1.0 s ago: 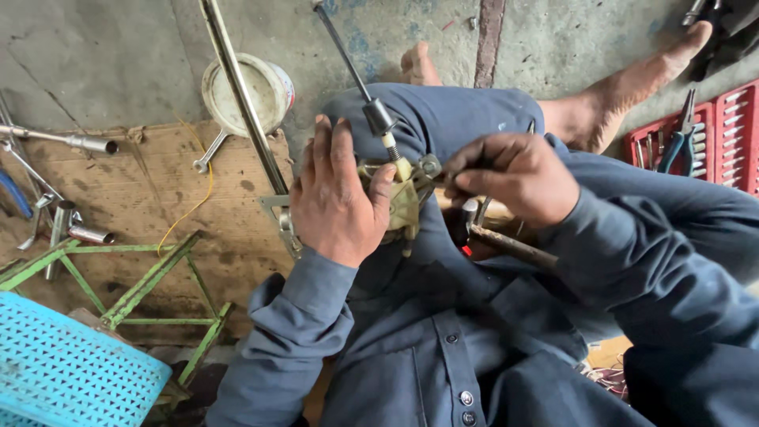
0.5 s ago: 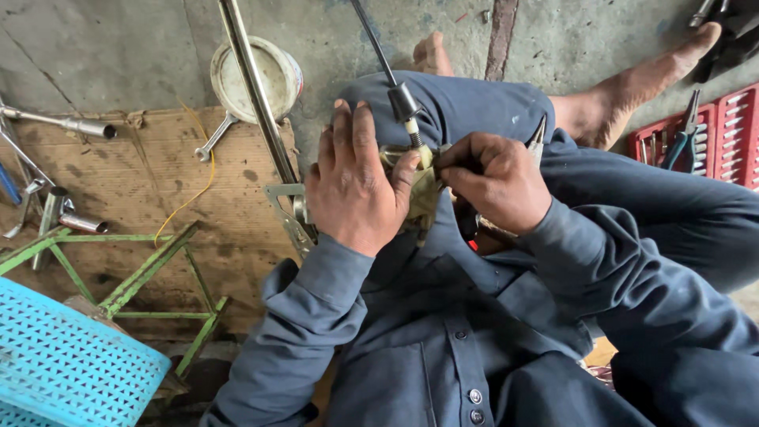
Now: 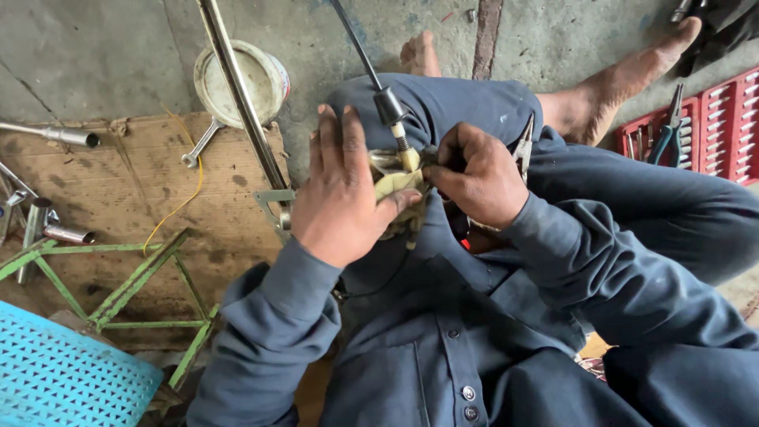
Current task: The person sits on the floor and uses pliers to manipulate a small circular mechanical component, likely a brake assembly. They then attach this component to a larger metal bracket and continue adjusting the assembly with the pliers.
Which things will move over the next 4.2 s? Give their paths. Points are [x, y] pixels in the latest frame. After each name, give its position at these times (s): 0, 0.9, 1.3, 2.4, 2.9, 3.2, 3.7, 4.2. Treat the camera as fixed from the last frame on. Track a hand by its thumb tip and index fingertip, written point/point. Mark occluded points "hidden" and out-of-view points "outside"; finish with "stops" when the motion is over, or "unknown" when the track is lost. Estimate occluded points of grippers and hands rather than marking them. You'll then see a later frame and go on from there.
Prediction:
window regulator assembly with cream plastic housing, cables and metal rail: [401, 187] [396, 181] [409, 193] [414, 187] [408, 180] [411, 173] [404, 188] [394, 191]
left hand: [416, 194]/[345, 104] [419, 188]/[330, 84] [431, 198]/[339, 97] [437, 193]/[345, 88] [427, 190]/[331, 92] [431, 190]/[335, 85] [432, 201]/[324, 90] [404, 172]/[322, 84]
right hand: [431, 172]/[447, 163] [480, 48]/[491, 38] [410, 250]/[408, 241] [409, 248]/[412, 228] unknown

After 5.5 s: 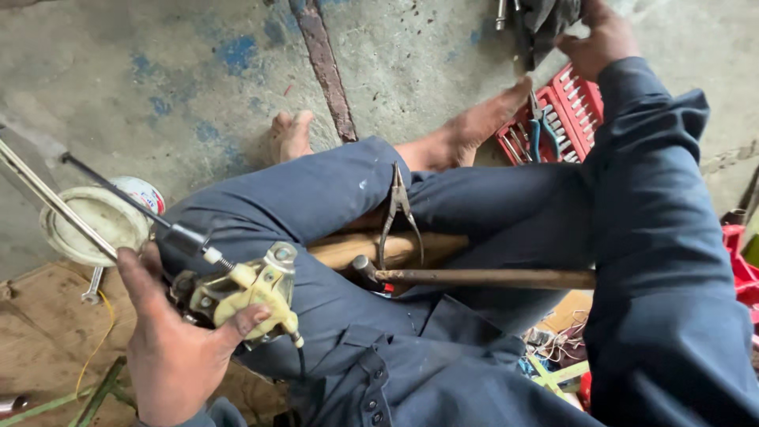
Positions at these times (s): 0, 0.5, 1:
window regulator assembly with cream plastic housing, cables and metal rail: [247, 302] [235, 313] [236, 304]
left hand: [264, 308]/[116, 254] [242, 316]/[121, 255] [258, 308]/[121, 288]

